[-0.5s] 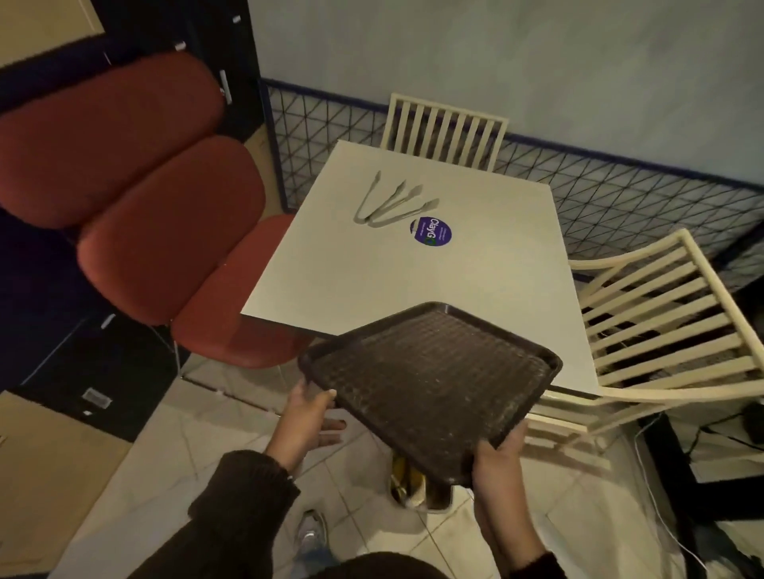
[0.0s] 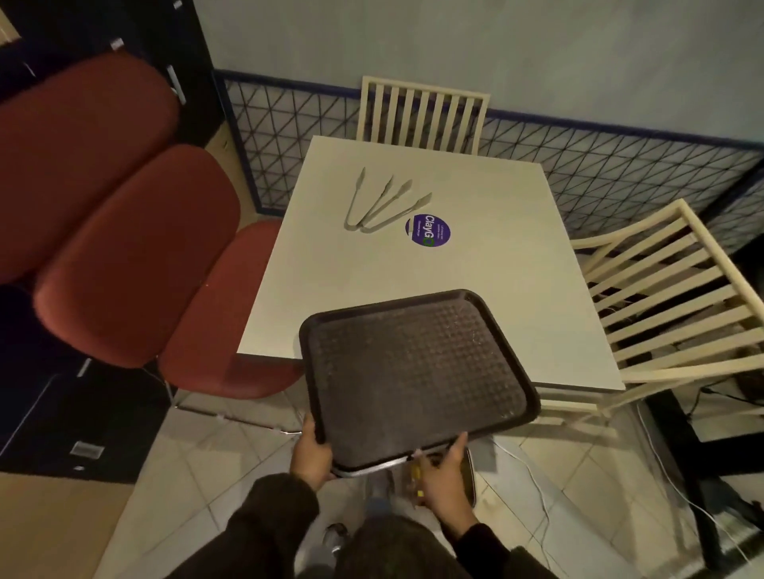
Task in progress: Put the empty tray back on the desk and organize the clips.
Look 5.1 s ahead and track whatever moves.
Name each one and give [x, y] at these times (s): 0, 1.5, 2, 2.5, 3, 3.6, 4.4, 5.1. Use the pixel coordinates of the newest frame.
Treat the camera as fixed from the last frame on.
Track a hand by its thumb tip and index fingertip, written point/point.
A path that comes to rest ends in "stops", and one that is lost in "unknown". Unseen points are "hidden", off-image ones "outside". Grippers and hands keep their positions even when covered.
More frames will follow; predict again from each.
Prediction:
dark brown plastic tray: [412, 376] [486, 254] [482, 204] [476, 187] [477, 180] stops
metal tongs: [398, 208] [398, 208] [398, 208] [398, 208] [398, 208] [398, 208] [430, 192] [504, 192]
left hand: [343, 430]/[328, 401] [424, 281]/[419, 252] [425, 220]/[420, 210] [421, 198]/[418, 191] [418, 192]/[412, 181] [344, 214]/[349, 209] [372, 210]/[379, 205] [424, 203]/[425, 205]
right hand: [415, 452]/[464, 426] [575, 297]/[578, 287] [556, 228]/[552, 240] [540, 223]/[541, 222] [535, 213]/[550, 206] [392, 211]/[397, 214] [428, 210]/[436, 195] [510, 206]/[512, 198]

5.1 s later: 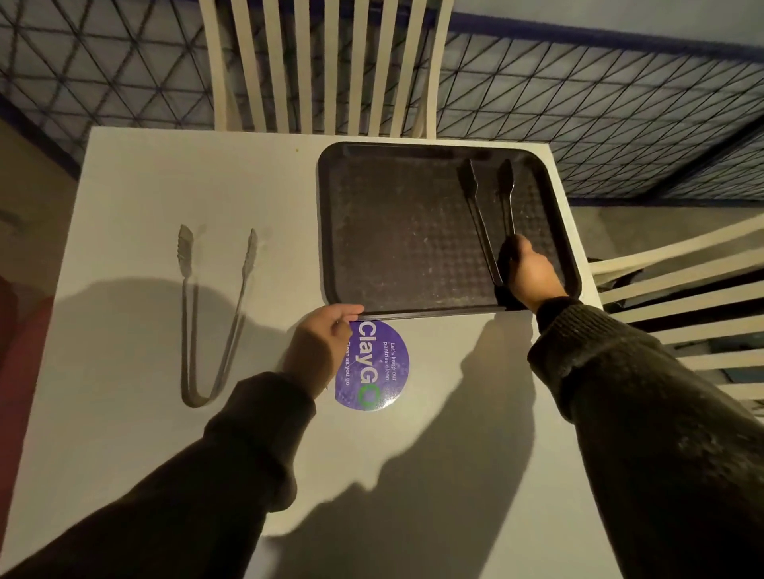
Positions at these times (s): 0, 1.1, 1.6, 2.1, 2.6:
metal tongs: [212, 316] [217, 313] [372, 236] [401, 226] [401, 229]
left hand: [350, 318]/[354, 308] [197, 336]/[194, 324] [362, 257]/[355, 233] [394, 246]/[385, 236] [398, 249]/[386, 238]
right hand: [512, 266]/[513, 243] [403, 393]/[400, 382] [493, 371]/[488, 362] [510, 268]/[509, 277] [510, 264]/[506, 256]

